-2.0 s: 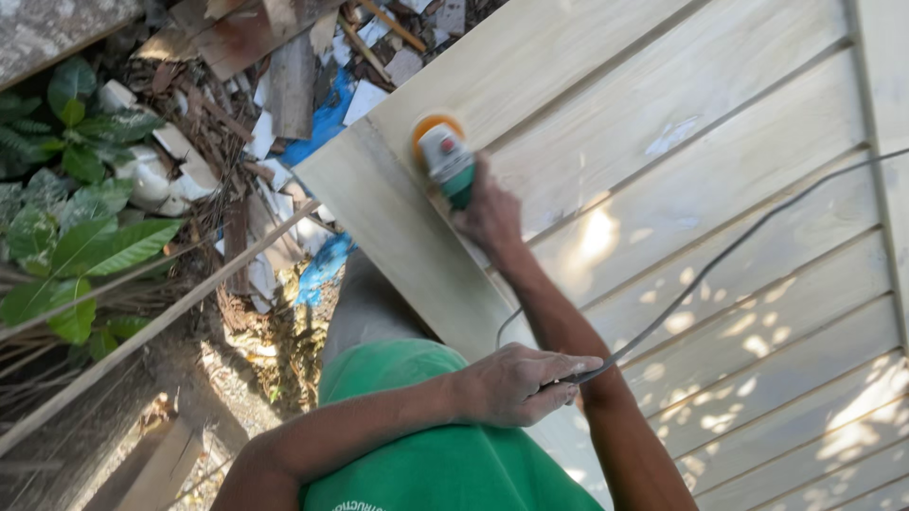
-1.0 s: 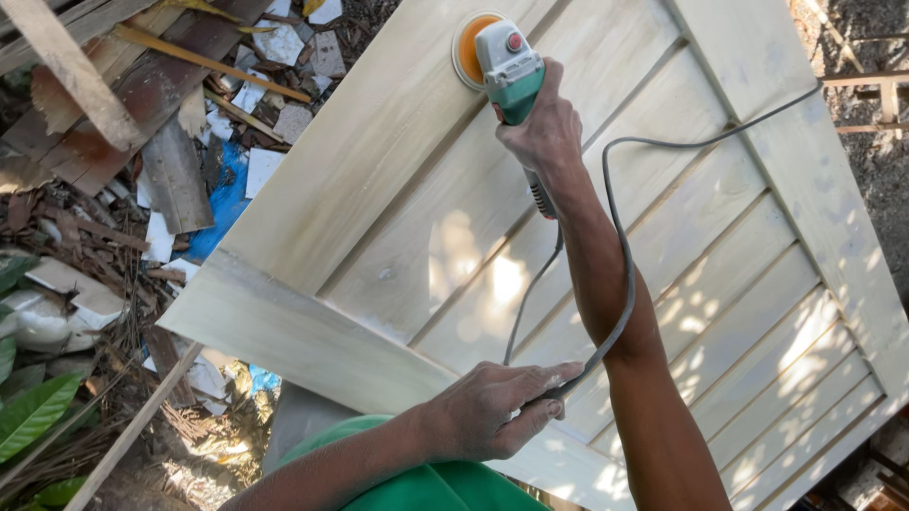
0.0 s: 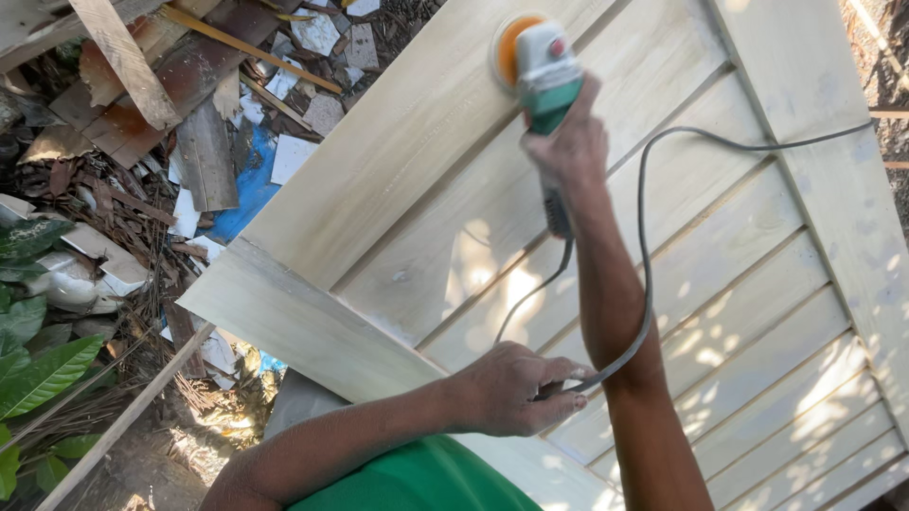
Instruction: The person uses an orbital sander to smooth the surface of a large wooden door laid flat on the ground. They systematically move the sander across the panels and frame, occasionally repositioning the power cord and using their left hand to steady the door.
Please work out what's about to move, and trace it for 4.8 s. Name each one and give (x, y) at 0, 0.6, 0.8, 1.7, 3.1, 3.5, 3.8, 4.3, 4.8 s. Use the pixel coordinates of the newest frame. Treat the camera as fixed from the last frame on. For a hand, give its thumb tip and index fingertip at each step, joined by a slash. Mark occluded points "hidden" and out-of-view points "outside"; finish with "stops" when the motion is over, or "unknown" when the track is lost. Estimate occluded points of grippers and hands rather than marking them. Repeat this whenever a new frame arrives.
green and grey sander with orange disc: (547, 88) (360, 266) (408, 187) outside (417, 351) outside outside outside outside
black power cord: (646, 277) (644, 310) (643, 298) (712, 194) (569, 480) outside outside outside outside
left hand: (576, 404)/(587, 379) (564, 447)/(567, 427) (562, 428)/(565, 411) (594, 296)/(611, 276) outside/(492, 505) outside outside outside outside
right hand: (532, 136)/(584, 78) (386, 291)/(377, 231) (426, 222)/(435, 156) outside (413, 385)/(445, 335) outside outside outside outside

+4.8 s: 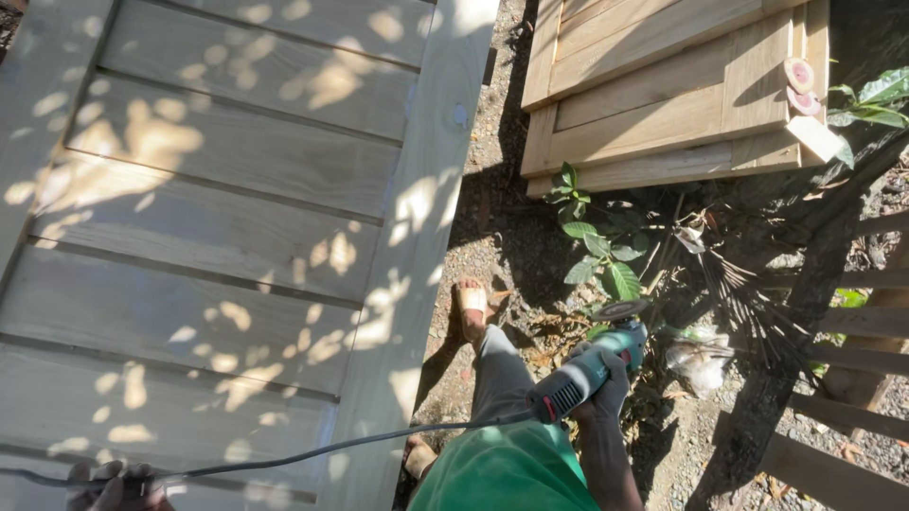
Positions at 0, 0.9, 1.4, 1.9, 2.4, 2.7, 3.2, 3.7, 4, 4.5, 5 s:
green and grey sander with orange disc: (594, 366) outside outside outside outside outside outside outside outside outside outside
black power cord: (213, 470) (360, 28) outside outside outside outside outside outside outside outside outside
left hand: (125, 471)/(98, 456) outside outside outside outside outside outside outside outside outside outside
right hand: (604, 351)/(588, 342) outside outside outside outside outside outside outside outside outside outside

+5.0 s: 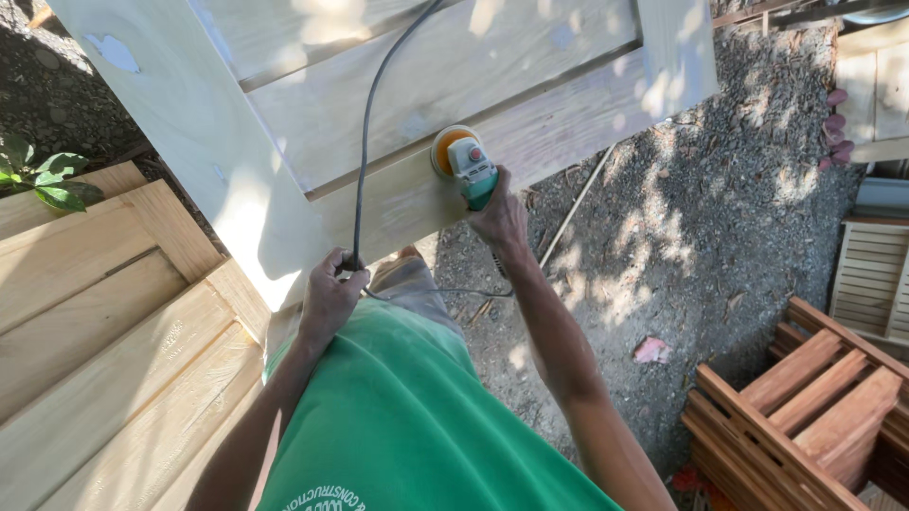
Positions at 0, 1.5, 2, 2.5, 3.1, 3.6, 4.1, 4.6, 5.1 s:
green and grey sander with orange disc: (473, 173) (630, 108) (589, 129) (589, 131) (465, 198) (362, 273) (464, 217) (386, 267) (385, 264)
black power cord: (361, 185) (390, 163) (390, 160) (384, 167) (320, 225) (323, 263) (311, 287) stops
left hand: (364, 276)/(362, 273) (406, 220)/(383, 182) (405, 227)/(383, 185) (398, 225)/(375, 187) (312, 258)/(317, 248) (316, 294)/(309, 276) (308, 317)/(302, 291) stops
right hand: (464, 200)/(500, 166) (614, 136)/(651, 104) (577, 160)/(610, 123) (580, 165)/(611, 126) (452, 221)/(485, 192) (376, 296)/(383, 252) (452, 238)/(487, 211) (395, 295)/(410, 256) (392, 291)/(409, 254)

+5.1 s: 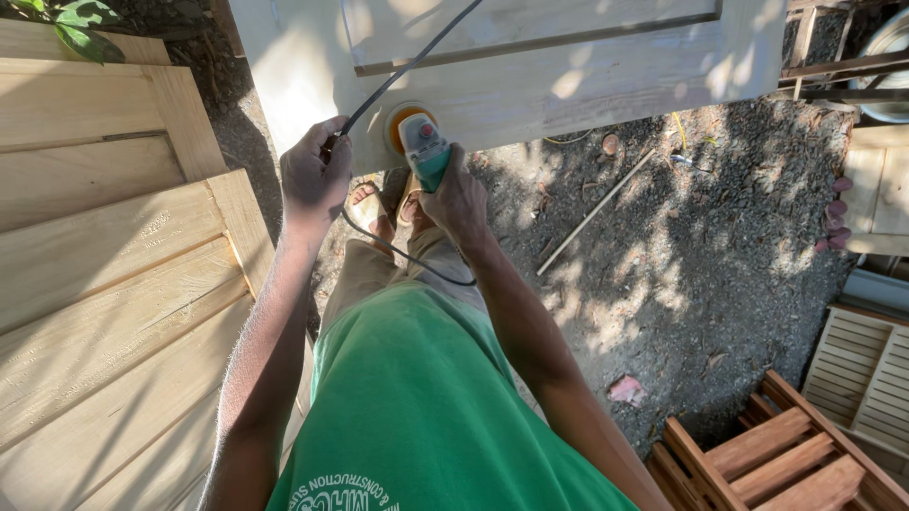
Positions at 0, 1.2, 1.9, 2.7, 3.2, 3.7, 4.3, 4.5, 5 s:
green and grey sander with orange disc: (425, 153) (563, 140) (700, 115) (618, 134) (735, 115) (632, 105) (612, 111) (711, 97) (680, 89)
black power cord: (358, 114) (426, 100) (508, 69) (519, 66) (543, 3) outside (489, 1) (497, 4) (506, 3)
left hand: (342, 142)/(343, 122) (415, 140)/(416, 124) (509, 126)/(513, 81) (519, 121)/(521, 75) (557, 124)/(559, 75) (505, 130)/(502, 79) (462, 112)/(437, 75) (481, 109)/(467, 61) (497, 101)/(489, 49)
right hand: (423, 186)/(452, 147) (548, 174)/(591, 137) (680, 139)/(724, 118) (606, 167)/(643, 135) (713, 116)/(761, 98) (617, 149)/(652, 118) (603, 153)/(632, 123) (693, 118)/(729, 100) (657, 117)/(700, 100)

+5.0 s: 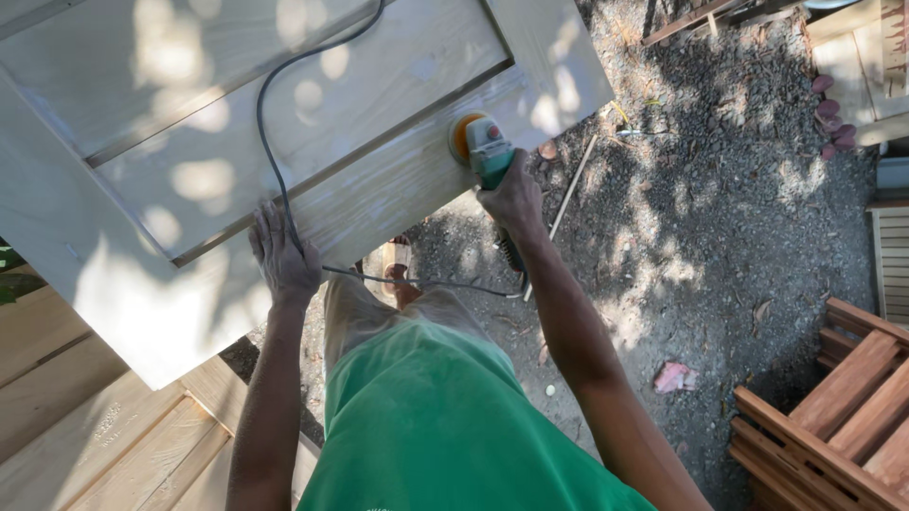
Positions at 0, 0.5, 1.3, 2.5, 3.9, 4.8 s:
green and grey sander with orange disc: (489, 156) (337, 242) (522, 150) (517, 125) (496, 122) (256, 252)
black power cord: (273, 163) (269, 185) (314, 153) (280, 138) (286, 154) (168, 236)
left hand: (310, 245)/(279, 206) (282, 279)/(251, 239) (360, 242)/(355, 196) (304, 256)/(276, 211) (315, 237)/(297, 188) (156, 301)/(188, 283)
right hand: (480, 189)/(514, 158) (351, 272)/(368, 228) (509, 180)/(551, 146) (504, 155)/(541, 124) (484, 155)/(519, 126) (278, 287)/(283, 241)

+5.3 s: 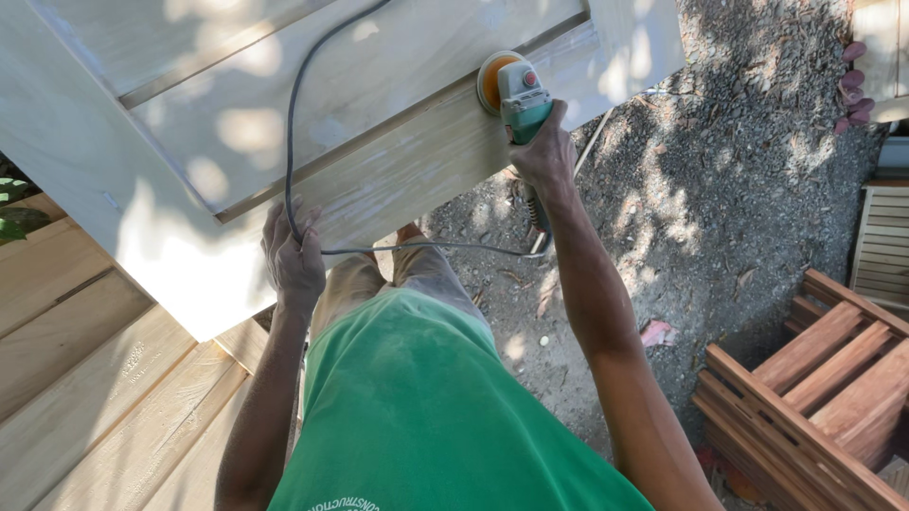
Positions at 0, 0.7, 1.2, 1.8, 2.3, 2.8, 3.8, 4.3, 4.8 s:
green and grey sander with orange disc: (524, 111) (526, 127) (301, 252) (344, 242) (451, 211) (598, 137) (684, 2) outside outside
black power cord: (288, 177) (331, 197) (217, 239) (231, 253) (307, 213) (359, 149) (500, 30) (514, 21) outside
left hand: (309, 233)/(316, 213) (341, 248)/(345, 219) (213, 271)/(219, 259) (235, 275)/(236, 264) (304, 259)/(306, 245) (403, 226)/(398, 185) (584, 104)/(581, 56) (605, 83)/(598, 41) (764, 10)/outside
right hand: (511, 142)/(548, 107) (514, 161)/(550, 127) (330, 279)/(329, 235) (359, 274)/(370, 229) (454, 244)/(476, 203) (579, 169)/(621, 142) (674, 44)/outside outside outside

